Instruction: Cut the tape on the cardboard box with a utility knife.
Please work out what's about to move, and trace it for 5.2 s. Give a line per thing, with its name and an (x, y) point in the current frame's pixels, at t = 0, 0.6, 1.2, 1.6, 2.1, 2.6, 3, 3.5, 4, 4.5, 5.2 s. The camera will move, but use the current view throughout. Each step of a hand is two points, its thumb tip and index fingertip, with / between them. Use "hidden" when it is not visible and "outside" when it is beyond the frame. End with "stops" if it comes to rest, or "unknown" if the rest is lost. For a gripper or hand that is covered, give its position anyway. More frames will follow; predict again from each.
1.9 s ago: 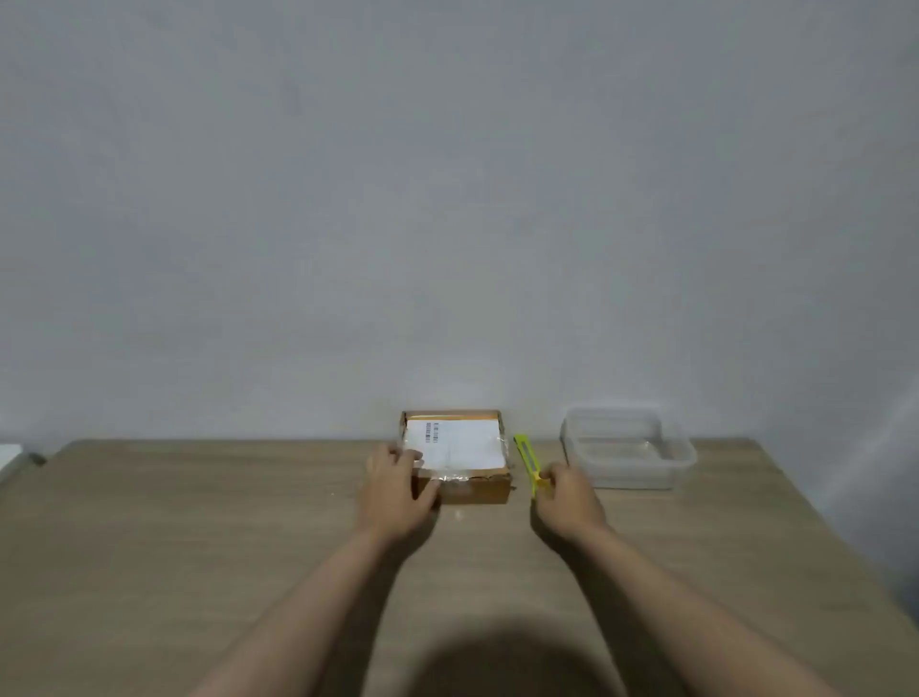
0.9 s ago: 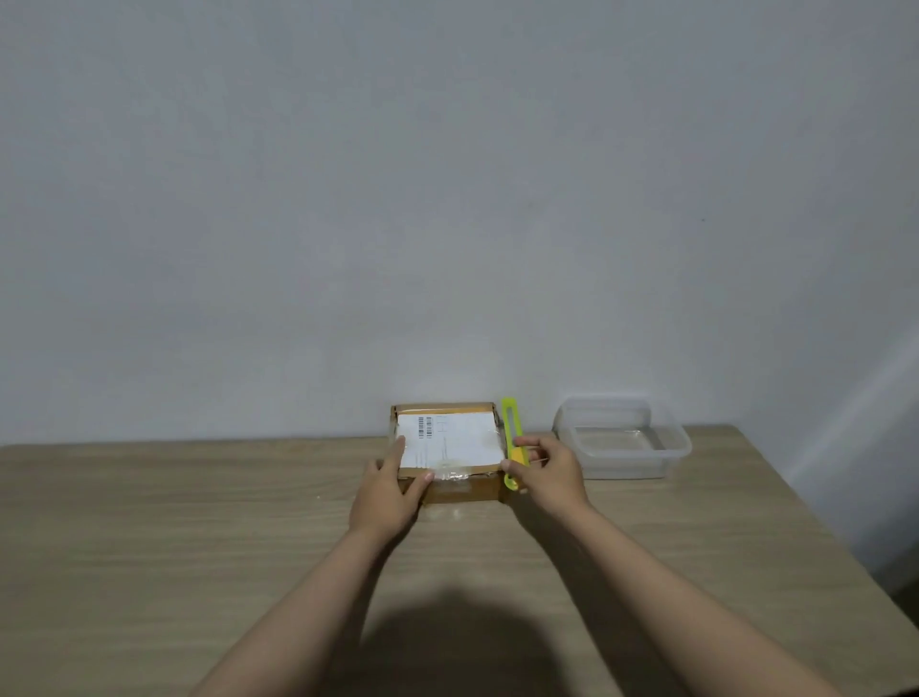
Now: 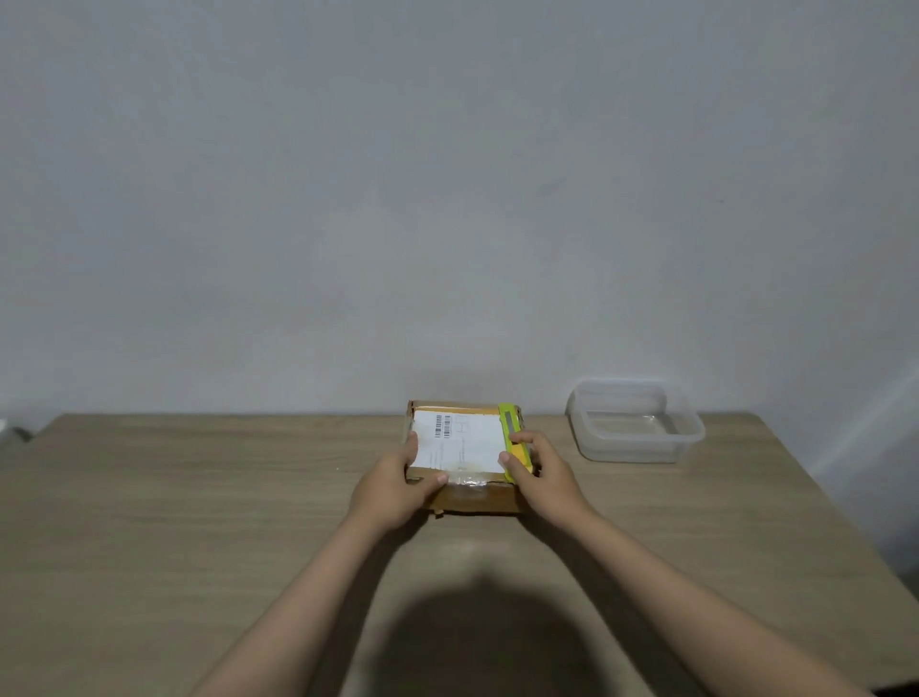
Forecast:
cardboard box with white label: (464, 456) (476, 569) (482, 568) (485, 573) (482, 569) (483, 571) (484, 573) (485, 573) (483, 572) (483, 572) (495, 584)
yellow-green utility knife: (515, 441) (548, 552) (603, 562) (615, 565) (590, 571) (579, 566) (569, 558) (568, 564) (568, 576) (580, 607) (613, 610)
left hand: (441, 474)/(412, 431) (456, 613)/(419, 543) (457, 612)/(420, 525) (460, 613)/(417, 513) (468, 610)/(419, 521) (469, 611)/(419, 522) (478, 630)/(419, 523) (478, 624)/(418, 524) (477, 621)/(417, 522) (480, 627)/(418, 523) (462, 626)/(440, 517)
right hand: (503, 455)/(508, 441) (538, 579)/(541, 555) (599, 581)/(597, 554) (614, 588)/(605, 545) (600, 590)/(587, 548) (592, 583)/(577, 543) (585, 578)/(568, 556) (584, 585)/(576, 565) (578, 597)/(574, 572) (599, 625)/(577, 595) (621, 634)/(602, 589)

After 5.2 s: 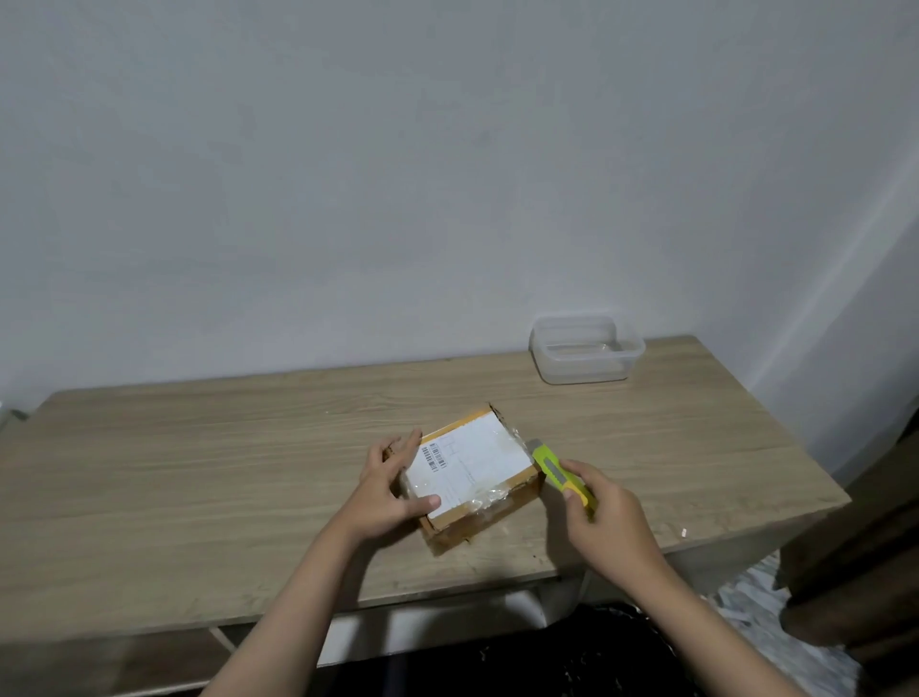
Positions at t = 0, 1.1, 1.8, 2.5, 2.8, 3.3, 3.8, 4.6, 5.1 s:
cardboard box with white label: (468, 474) (493, 480) (492, 482) (493, 485) (493, 483) (493, 491) (496, 492) (524, 500) (524, 501)
yellow-green utility knife: (563, 477) (571, 479) (569, 479) (576, 502) (580, 515) (593, 511) (598, 518) (612, 503) (599, 497)
left hand: (442, 503)/(419, 431) (499, 540)/(455, 454) (497, 540)/(465, 462) (503, 542)/(461, 458) (504, 541)/(461, 455) (474, 503)/(446, 460) (476, 533)/(448, 453) (509, 553)/(472, 462) (514, 546)/(468, 463)
right hand: (570, 492)/(554, 464) (576, 490)/(564, 464) (579, 488)/(561, 464) (584, 513)/(568, 491) (588, 523)/(567, 500) (600, 527)/(586, 496) (604, 534)/(588, 504) (623, 522)/(609, 491) (610, 516)/(604, 499)

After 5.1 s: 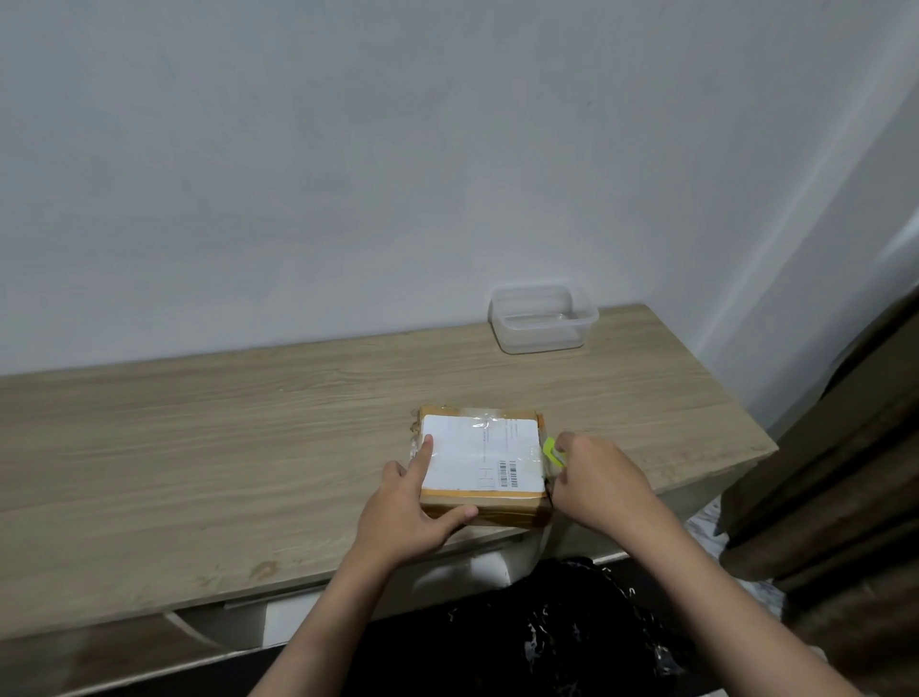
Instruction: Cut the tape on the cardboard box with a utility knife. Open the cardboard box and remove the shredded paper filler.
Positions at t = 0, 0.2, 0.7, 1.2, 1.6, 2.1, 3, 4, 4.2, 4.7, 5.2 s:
cardboard box with white label: (484, 464) (484, 463) (480, 463) (475, 462) (475, 462) (440, 428) (420, 393) (398, 394) (396, 395) (395, 413) (406, 458)
yellow-green utility knife: (554, 456) (554, 459) (545, 457) (542, 461) (557, 486) (569, 472) (528, 424) (466, 347) stops
left hand: (474, 508)/(428, 431) (474, 507)/(427, 431) (475, 504)/(421, 436) (475, 502)/(419, 439) (475, 502)/(419, 439) (405, 450)/(366, 413) (383, 433)/(378, 411) (390, 442)/(369, 395) (382, 439)/(353, 390) (369, 460)/(336, 402) (384, 498)/(346, 437)
right hand: (564, 473)/(559, 457) (565, 477)/(559, 468) (557, 477)/(547, 463) (555, 497)/(545, 473) (577, 506)/(561, 488) (573, 483)/(559, 462) (528, 432)/(526, 397) (461, 359)/(464, 347) (459, 357)/(463, 351) (434, 442)/(440, 404) (449, 453)/(454, 432)

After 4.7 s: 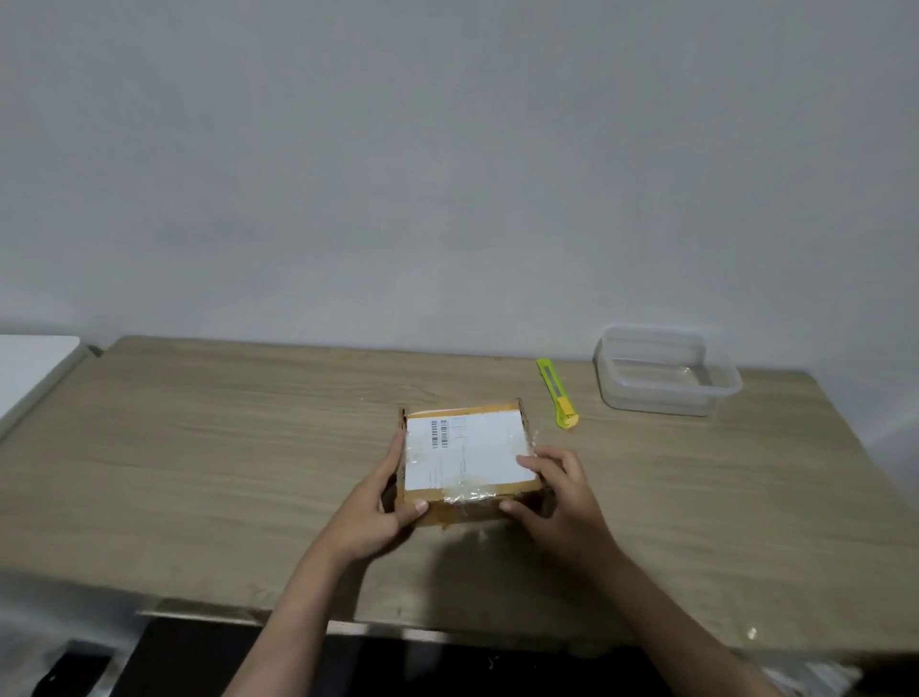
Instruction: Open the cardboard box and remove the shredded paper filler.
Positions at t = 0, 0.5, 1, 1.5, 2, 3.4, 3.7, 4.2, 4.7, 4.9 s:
cardboard box with white label: (467, 461) (466, 531) (470, 537) (472, 525) stops
white shredded paper filler: hidden (441, 585) (441, 585) (441, 585) (441, 585) (465, 543) (463, 544) (469, 536) (463, 538) (461, 540)
left hand: (429, 509)/(408, 433) (435, 568)/(410, 478) (437, 573)/(413, 479) (435, 567)/(416, 481) (439, 571)/(418, 482) (446, 553)/(465, 481) (465, 554)/(465, 487) (459, 550)/(472, 479) (456, 540)/(474, 457) (460, 532)/(473, 444)
right hand: (504, 509)/(518, 462) (517, 535)/(527, 513) (542, 452)/(549, 441) (529, 437)/(556, 396) (508, 460)/(542, 408) (478, 556)/(486, 464) (481, 558)/(485, 472) (480, 546)/(494, 473) (476, 546)/(493, 463) (479, 536)/(494, 455)

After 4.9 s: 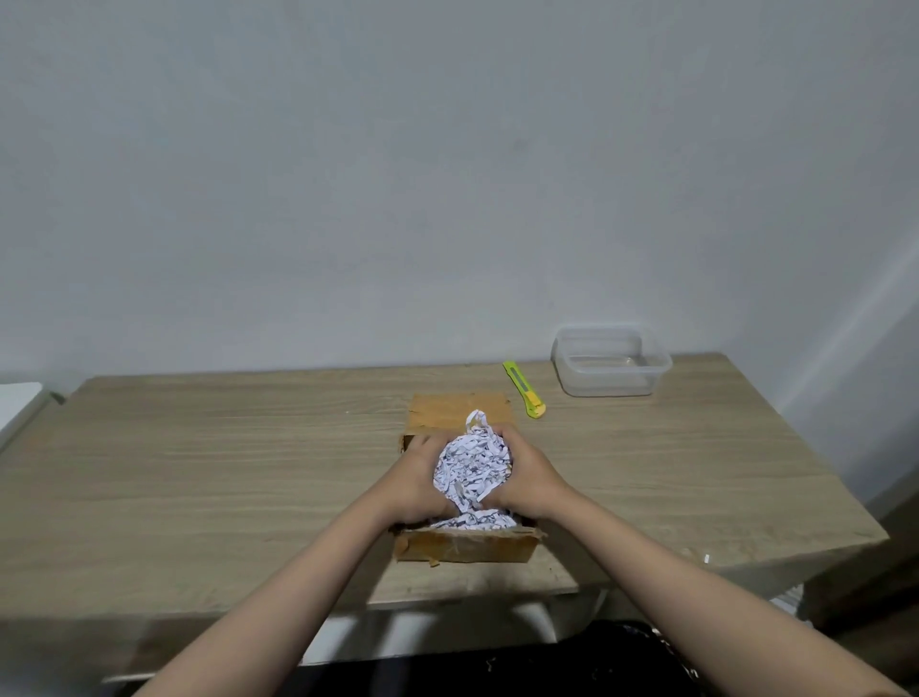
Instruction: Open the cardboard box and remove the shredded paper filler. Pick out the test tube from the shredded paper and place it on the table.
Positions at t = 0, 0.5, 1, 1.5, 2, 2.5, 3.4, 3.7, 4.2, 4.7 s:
white shredded paper filler: (472, 474) (467, 444) (580, 421) (670, 471) (683, 476) (672, 474) (685, 481) (684, 481) (706, 481) (684, 474)
green test tube with wooden holder: hidden hidden hidden hidden hidden hidden (679, 429) (687, 432) (677, 426) (715, 403)
left hand: (457, 507)/(460, 432) (447, 473)/(457, 401) (561, 445)/(565, 377) (662, 496)/(648, 435) (669, 488)/(624, 414) (653, 497)/(638, 447) (668, 520)/(635, 464) (666, 519)/(630, 464) (685, 509)/(632, 444) (692, 504)/(654, 458)
right hand: (475, 506)/(479, 437) (473, 464)/(479, 394) (592, 436)/(591, 369) (685, 489)/(667, 428) (700, 465)/(693, 417) (706, 496)/(692, 480) (680, 440)/(665, 432) (681, 448)/(675, 436) (693, 442)/(693, 431) (734, 405)/(740, 399)

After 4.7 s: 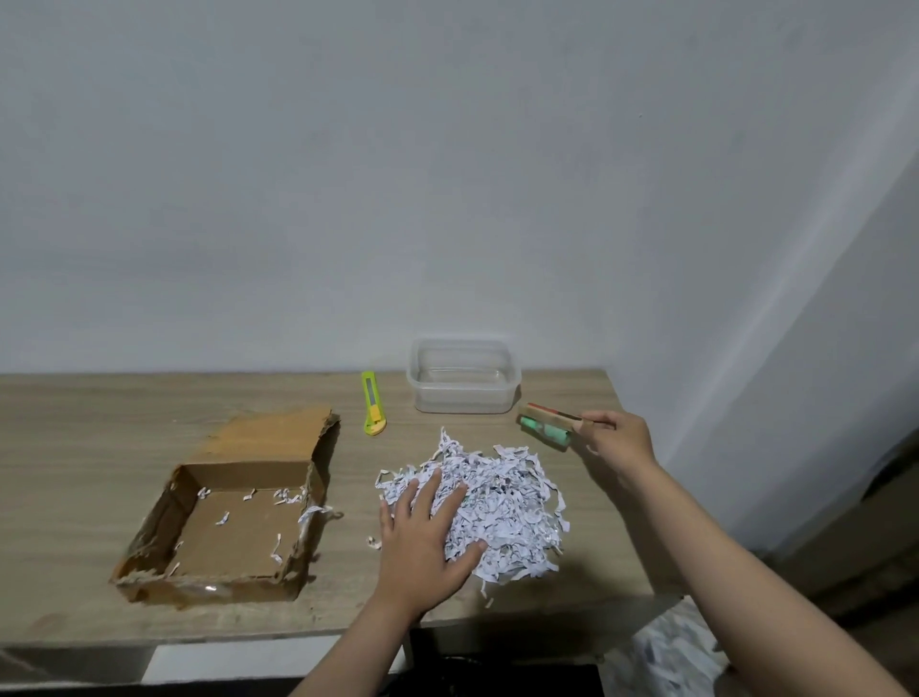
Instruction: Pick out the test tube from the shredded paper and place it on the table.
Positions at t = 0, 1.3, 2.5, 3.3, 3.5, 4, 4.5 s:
white shredded paper filler: (488, 506) (470, 505) (460, 515) (456, 518) (466, 523) stops
green test tube with wooden holder: hidden hidden (461, 498) (461, 498) (453, 502) (447, 504) (473, 457)
left hand: (484, 541)/(465, 485) (457, 546)/(454, 516) (440, 531)/(427, 527) (459, 574)/(460, 530) (444, 544)/(433, 494) (425, 535)/(417, 495) (424, 535)/(416, 499)
right hand: (570, 428)/(578, 422) (505, 541)/(493, 517) (483, 507)/(487, 479) (471, 475)/(472, 474) (443, 494)/(440, 487) (443, 519)/(427, 507) (451, 465)/(442, 439)

